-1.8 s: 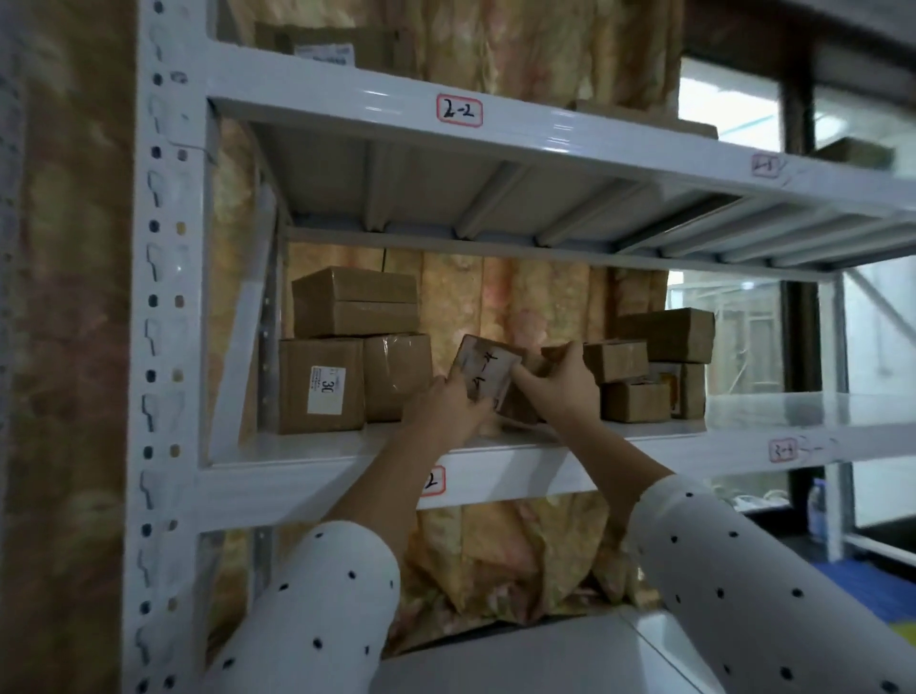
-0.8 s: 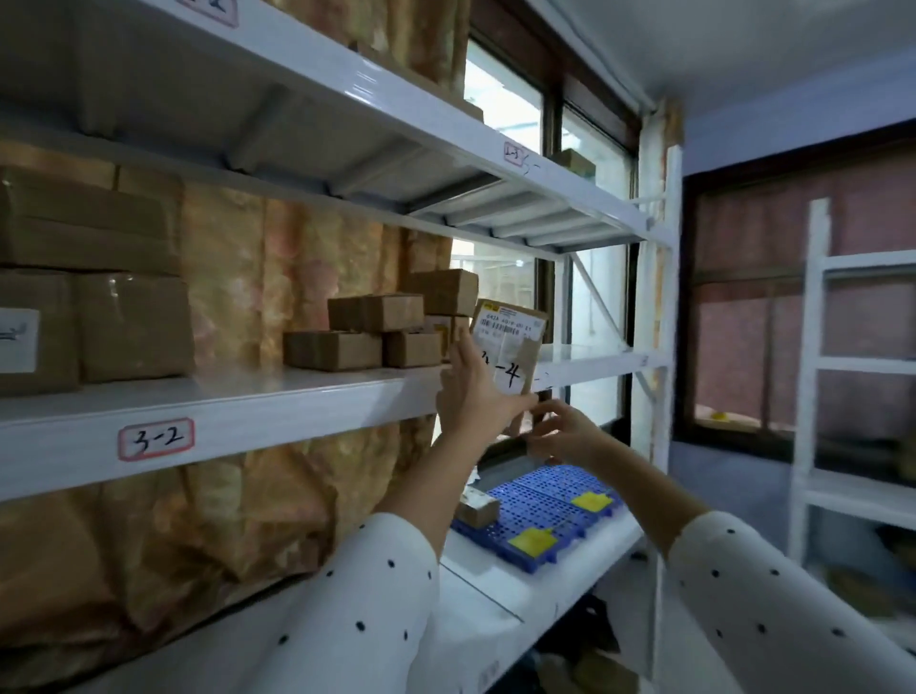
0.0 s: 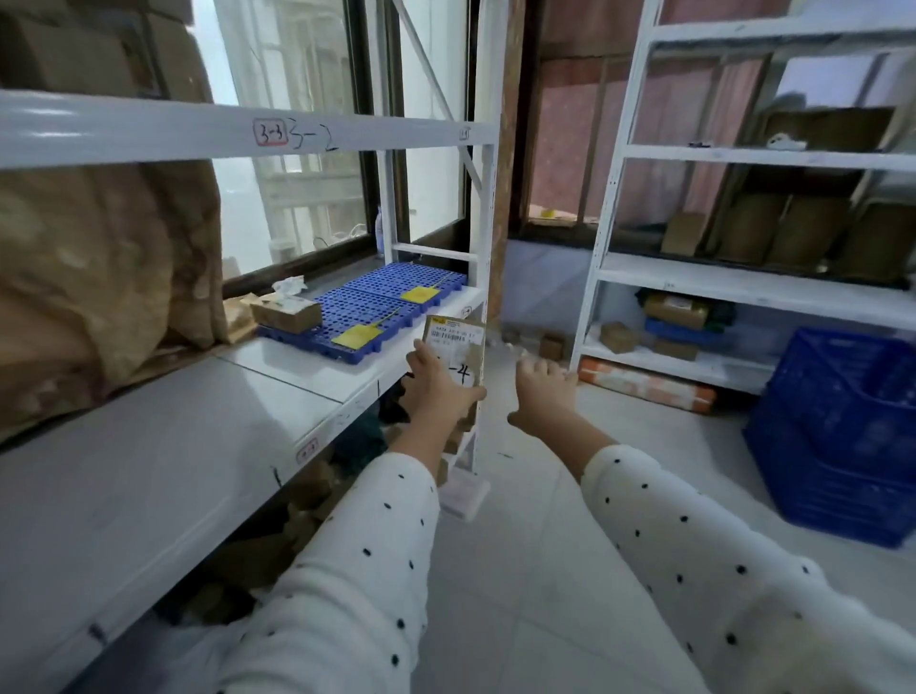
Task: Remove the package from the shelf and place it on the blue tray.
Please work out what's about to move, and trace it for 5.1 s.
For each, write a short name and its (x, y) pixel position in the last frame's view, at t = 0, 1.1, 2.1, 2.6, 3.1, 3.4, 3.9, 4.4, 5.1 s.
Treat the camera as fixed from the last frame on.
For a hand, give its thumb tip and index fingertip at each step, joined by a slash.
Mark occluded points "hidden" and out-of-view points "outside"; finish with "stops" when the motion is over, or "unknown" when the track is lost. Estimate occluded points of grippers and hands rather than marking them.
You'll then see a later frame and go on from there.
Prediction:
small cardboard box marked 4-4: (452, 365) (468, 293) (399, 268) (354, 284) (334, 286) (323, 285) (317, 288) (323, 295) (323, 295)
left hand: (484, 389)/(413, 338) (487, 307)/(440, 279) (414, 271)/(367, 272) (367, 282)/(320, 283) (348, 288)/(311, 293) (338, 286)/(301, 291) (327, 287)/(292, 291) (342, 271)/(313, 264) (414, 269)/(386, 249)
right hand: (509, 410)/(526, 362) (505, 320)/(515, 292) (430, 281)/(425, 263) (377, 283)/(374, 272) (361, 283)/(355, 274) (354, 288)/(349, 280) (350, 292)/(347, 288) (349, 278)/(342, 268) (421, 268)/(410, 243)

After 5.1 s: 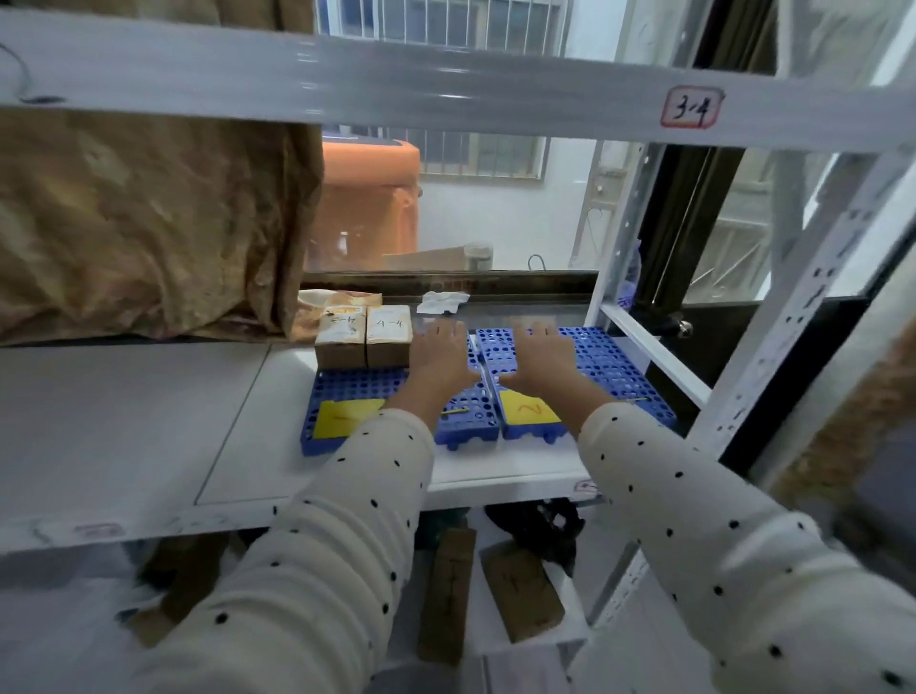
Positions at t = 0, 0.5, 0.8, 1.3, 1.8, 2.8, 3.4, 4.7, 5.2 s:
left hand: (479, 369)/(455, 315) (532, 382)/(499, 323) (540, 472)/(492, 393) outside unknown
right hand: (496, 374)/(517, 321) (559, 390)/(584, 328) (577, 474)/(591, 385) outside/(57, 596) unknown

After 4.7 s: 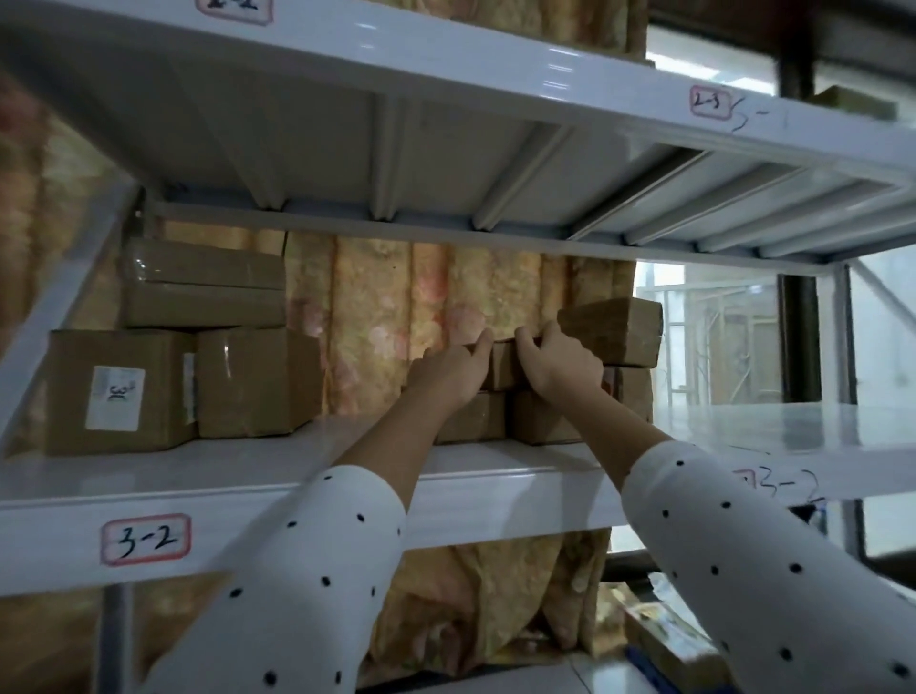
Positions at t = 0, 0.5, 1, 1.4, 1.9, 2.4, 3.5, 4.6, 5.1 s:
small cardboard box with red and yellow sticker: (499, 365) (481, 305) (513, 289) (799, 332) outside outside outside (840, 632) (787, 635)
left hand: (489, 325)/(465, 361) (483, 336)/(463, 314) (557, 327)/(470, 276) (885, 398)/(719, 315) outside outside outside (887, 649)/(798, 615) (827, 642)/(761, 619)
right hand: (521, 323)/(543, 331) (484, 338)/(509, 316) (554, 337)/(545, 316) (896, 422)/(854, 396) outside unknown

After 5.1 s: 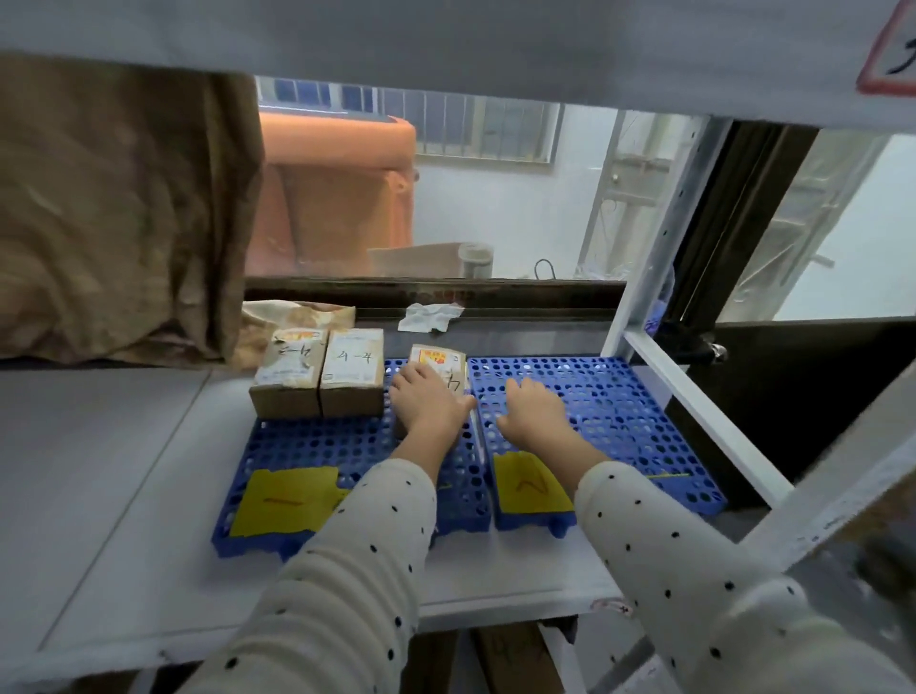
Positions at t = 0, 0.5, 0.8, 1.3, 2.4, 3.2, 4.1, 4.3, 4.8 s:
small cardboard box with red and yellow sticker: (435, 381) (418, 364) (408, 363) (413, 368) (410, 368) (410, 368) (410, 368) hidden hidden
left hand: (470, 394)/(410, 361) (454, 368)/(405, 351) (440, 361)/(397, 350) (448, 336)/(418, 323) (580, 530)/(538, 471) outside unknown
right hand: (496, 408)/(509, 388) (477, 380)/(485, 362) (472, 382)/(481, 369) (477, 359)/(482, 338) (670, 536)/(677, 463) outside unknown

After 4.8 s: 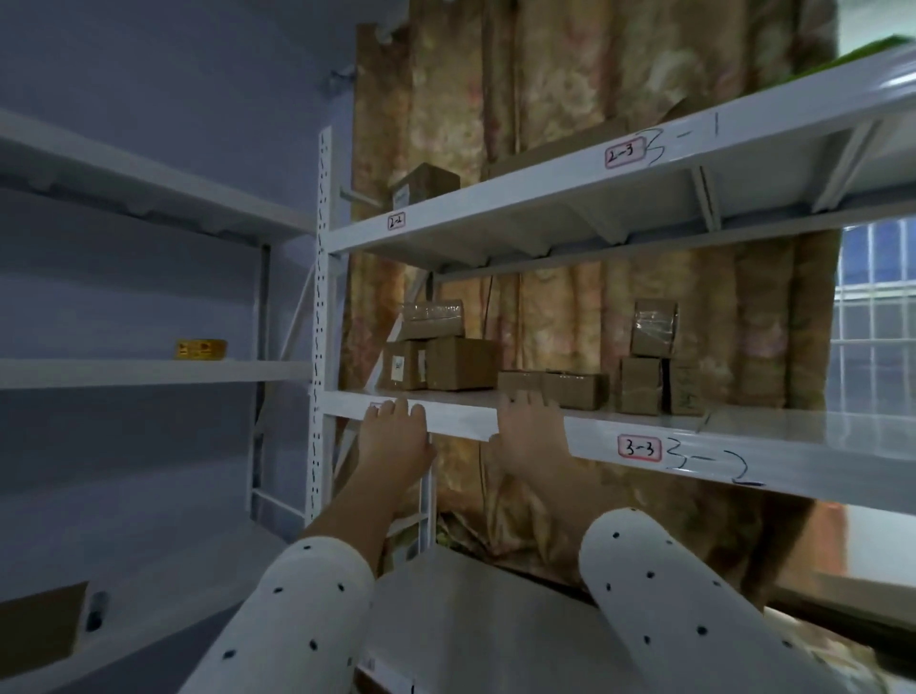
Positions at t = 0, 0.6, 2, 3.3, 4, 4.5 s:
small cardboard box marked 4-2: (521, 385) (521, 385) (502, 384) (502, 356) (493, 328) (562, 314)
left hand: (428, 433)/(414, 408) (434, 399)/(428, 388) (488, 359)/(493, 372) (502, 372)/(488, 347) (497, 355)/(479, 326) (546, 367)/(537, 303)
right hand: (495, 427)/(504, 398) (503, 399)/(529, 384) (495, 361)/(522, 366) (510, 374)/(516, 369) (506, 359)/(520, 347) (605, 391)/(630, 366)

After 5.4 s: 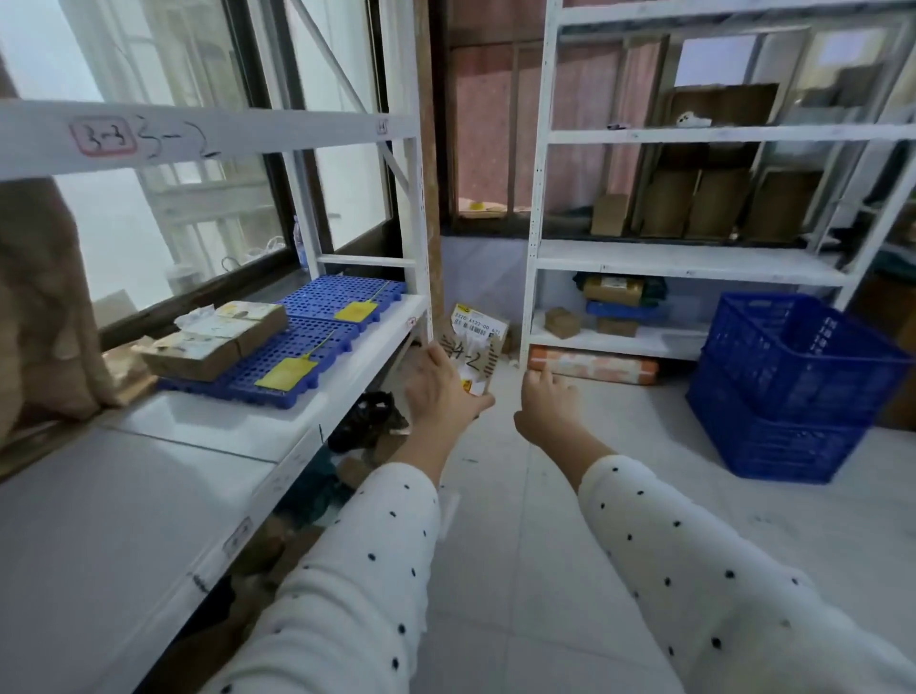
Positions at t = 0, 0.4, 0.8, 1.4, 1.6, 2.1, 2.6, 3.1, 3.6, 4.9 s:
small cardboard box marked 4-2: (474, 349) (504, 364) (496, 327) (471, 282) (446, 263) (365, 249) (282, 252) (262, 264) (263, 269) (330, 253)
left hand: (491, 393)/(434, 347) (518, 405)/(468, 370) (511, 365)/(470, 338) (481, 317)/(444, 300) (454, 296)/(413, 285) (369, 280)/(322, 272) (287, 272)/(237, 276) (266, 279)/(218, 291) (256, 273)/(209, 291) (386, 306)/(359, 300)
right hand: (525, 406)/(532, 378) (549, 413)/(555, 392) (533, 369)/(542, 353) (494, 316)/(497, 305) (464, 297)/(462, 287) (385, 284)/(381, 276) (327, 285)/(321, 274) (292, 285)/(286, 278) (285, 298)/(277, 293) (398, 294)/(383, 281)

